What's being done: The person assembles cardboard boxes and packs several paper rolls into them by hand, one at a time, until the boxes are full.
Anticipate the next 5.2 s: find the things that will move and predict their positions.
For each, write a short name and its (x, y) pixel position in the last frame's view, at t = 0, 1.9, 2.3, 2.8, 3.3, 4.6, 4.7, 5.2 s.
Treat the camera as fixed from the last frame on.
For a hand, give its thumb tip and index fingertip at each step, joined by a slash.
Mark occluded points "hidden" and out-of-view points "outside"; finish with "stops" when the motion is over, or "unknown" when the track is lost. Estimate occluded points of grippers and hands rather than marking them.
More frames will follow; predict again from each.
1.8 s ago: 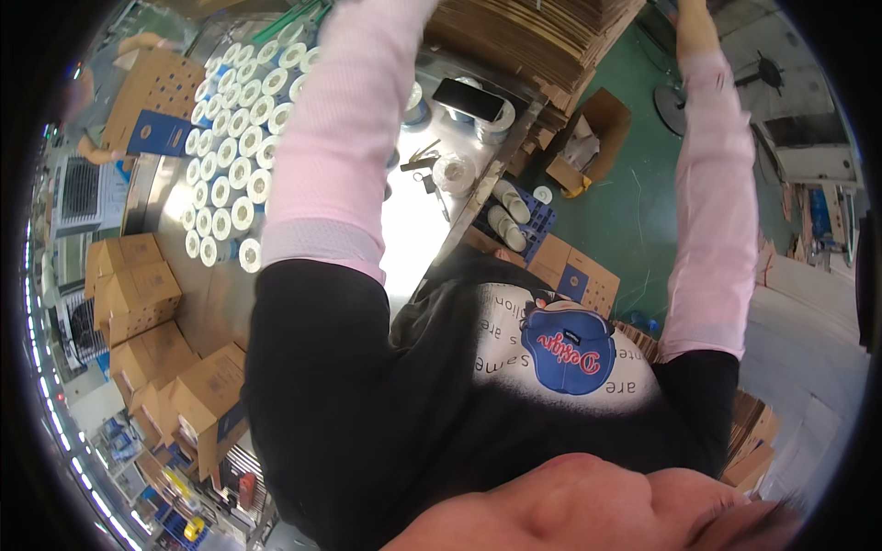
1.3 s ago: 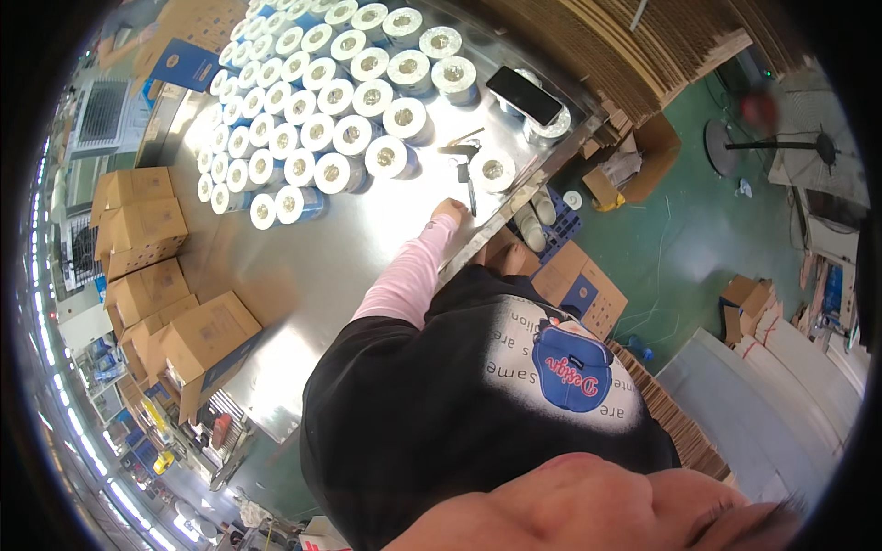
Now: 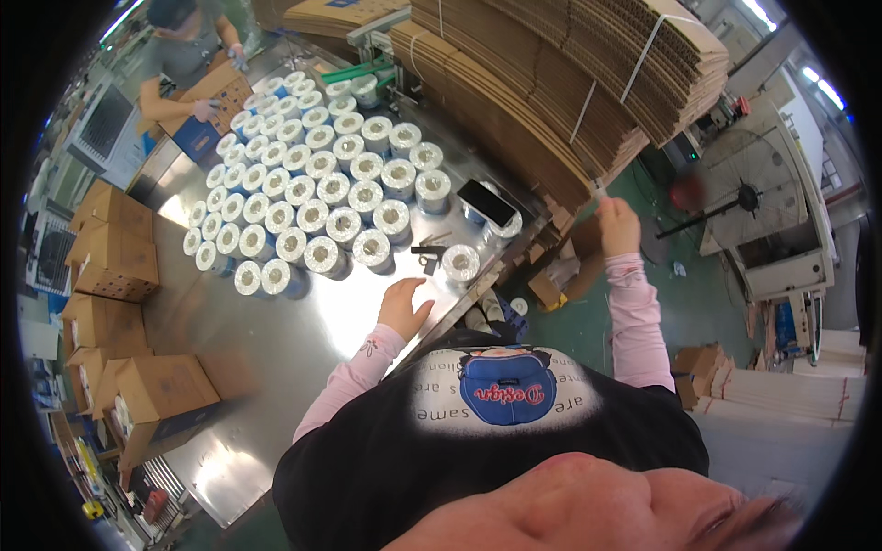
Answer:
small knife: (595, 186) (498, 237) (468, 138) (455, 120) (440, 99) (395, 87) (389, 86) outside
left hand: (430, 305)/(422, 283) (364, 393)/(364, 401) (363, 397)/(362, 403) (365, 409)/(366, 413) (366, 403)/(367, 406) (365, 390)/(363, 395) stops
right hand: (597, 201)/(597, 207) (513, 233)/(509, 235) (462, 145)/(463, 150) (422, 159)/(422, 164) (440, 104)/(439, 110) (424, 74)/(428, 85) (407, 77)/(415, 81) outside

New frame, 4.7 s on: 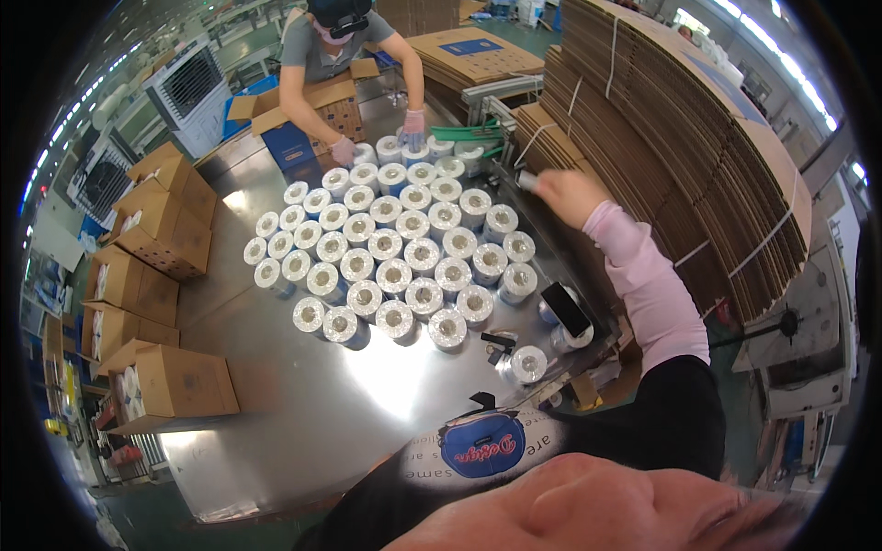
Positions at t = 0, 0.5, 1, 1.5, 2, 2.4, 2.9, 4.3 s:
small knife: (525, 180) (626, 98) (692, 179) (749, 299) (744, 291) (750, 286) (743, 288) (544, 364)
right hand: (548, 179)/(551, 184) (630, 105)/(633, 108) (520, 265)/(519, 265) (747, 315)/(742, 307) (744, 307)/(744, 301) (751, 298)/(744, 301) (745, 300)/(734, 303) (543, 372)/(548, 369)

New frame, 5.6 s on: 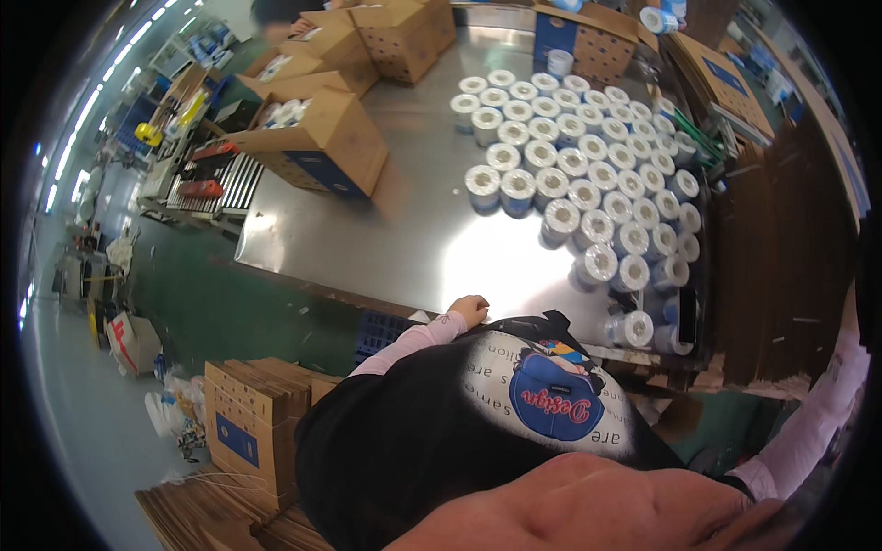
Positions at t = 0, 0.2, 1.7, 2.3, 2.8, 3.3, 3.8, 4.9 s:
brown and blue cardboard box: hidden (768, 69) (475, 219) (490, 242) (441, 213) (467, 216) (478, 254) (513, 257)
left hand: (486, 311)/(485, 307) (447, 280)/(447, 273) (431, 240)/(409, 209) (399, 181)/(407, 167) (303, 199)/(329, 187) (504, 220)/(504, 184) (379, 201)/(384, 203) (512, 227)/(519, 214)

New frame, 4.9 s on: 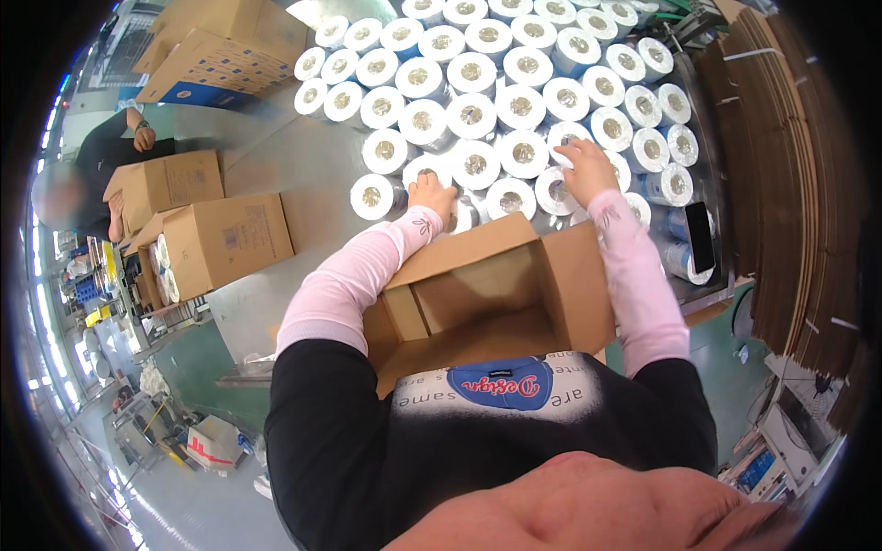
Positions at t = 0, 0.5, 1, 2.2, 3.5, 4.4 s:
brown and blue cardboard box: (475, 303) (475, 303) (475, 303) (475, 303) (435, 298) (447, 292)
pair of wrapped paper rolls: (441, 196) (377, 130) (455, 305) (462, 282) stops
pair of wrapped paper rolls: (564, 168) (559, 158) (526, 276) (508, 269) stops
pair of wrapped paper rolls: hidden hidden hidden (403, 161) (361, 330) hidden
pair of wrapped paper rolls: hidden hidden hidden (603, 185) (394, 325) (394, 325)
pair of wrapped paper rolls: hidden hidden hidden hidden (353, 176) (323, 365)
left hand: (448, 214)/(449, 192) (349, 157)/(346, 136) (459, 332)/(461, 313) (416, 149)/(399, 136) (367, 182)/(367, 159) (307, 362)/(313, 328)
right hand: (569, 174)/(558, 153) (550, 169)/(562, 150) (533, 305)/(519, 291) (605, 185)/(609, 179) (471, 227)/(463, 219) (487, 232)/(462, 213)

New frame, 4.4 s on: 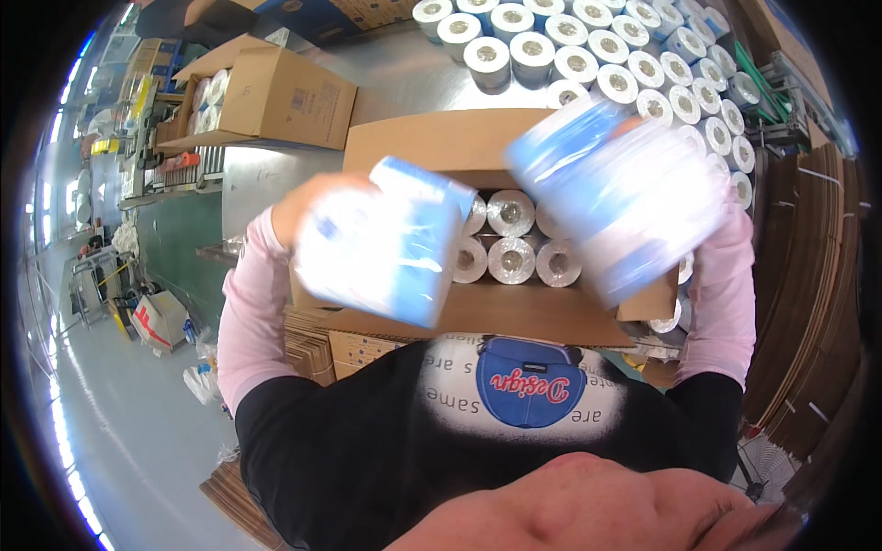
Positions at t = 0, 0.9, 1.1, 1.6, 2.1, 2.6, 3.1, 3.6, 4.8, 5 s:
pair of wrapped paper rolls: (379, 241) hidden hidden hidden (406, 237) (406, 237) (406, 237) hidden hidden hidden
pair of wrapped paper rolls: (620, 193) (473, 249) (473, 249) (473, 249) (473, 249) (473, 249) (473, 249) hidden hidden hidden
pair of wrapped paper rolls: hidden (577, 128) (576, 126) (520, 202) (526, 229) stops
pair of wrapped paper rolls: hidden (697, 161) (688, 169) (703, 179) (578, 235) stops
pair of wrapped paper rolls: hidden hidden hidden hidden hidden (574, 131) (533, 46) (370, 244) (382, 214) (382, 214)
pair of wrapped paper rolls: hidden hidden hidden hidden hidden (686, 259) (720, 223) (463, 261) (459, 234) (459, 230)
pair of wrapped paper rolls: hidden hidden hidden hidden hidden hidden hidden hidden (560, 101) (605, 72)
left hand: (365, 229)/(389, 197) (577, 148)/(582, 124) (580, 138)/(581, 118) (512, 215)/(526, 192) (490, 141)/(497, 124) (561, 152)/(568, 139) (508, 59)/(514, 49) (356, 267)/(373, 247) (582, 105)/(573, 84) (570, 62)/(566, 52)
right hand: (610, 191)/(587, 167) (678, 181)/(679, 159) (689, 178)/(679, 162) (715, 177)/(705, 164) (646, 234)/(651, 212) (686, 260)/(694, 250) (726, 229)/(718, 216) (462, 293)/(455, 272) (632, 130)/(632, 123) (656, 139)/(659, 135)

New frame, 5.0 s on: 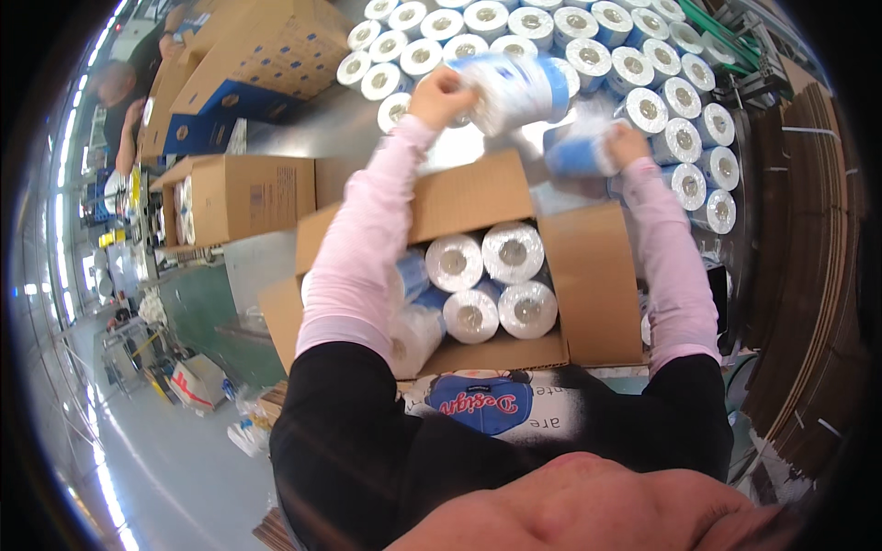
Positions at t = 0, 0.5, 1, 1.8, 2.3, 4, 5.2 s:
brown and blue cardboard box: (455, 282) (455, 282) (445, 285) (447, 301) (300, 313) (195, 345) (195, 345)
pair of wrapped paper rolls: (510, 90) (452, 307) (475, 298) hidden hidden hidden hidden
pair of wrapped paper rolls: (582, 145) (516, 298) (544, 300) hidden hidden hidden hidden
left hand: (460, 104)/(454, 92) (440, 351)/(459, 318) (289, 345)/(279, 322) (350, 284)/(329, 260) (334, 359)/(290, 330) (485, 318)/(485, 300) (220, 301)/(196, 275)
right hand: (593, 135)/(597, 129) (522, 326)/(508, 314) (620, 273)/(618, 279) (561, 302)/(552, 275) (389, 302)/(396, 261) unknown

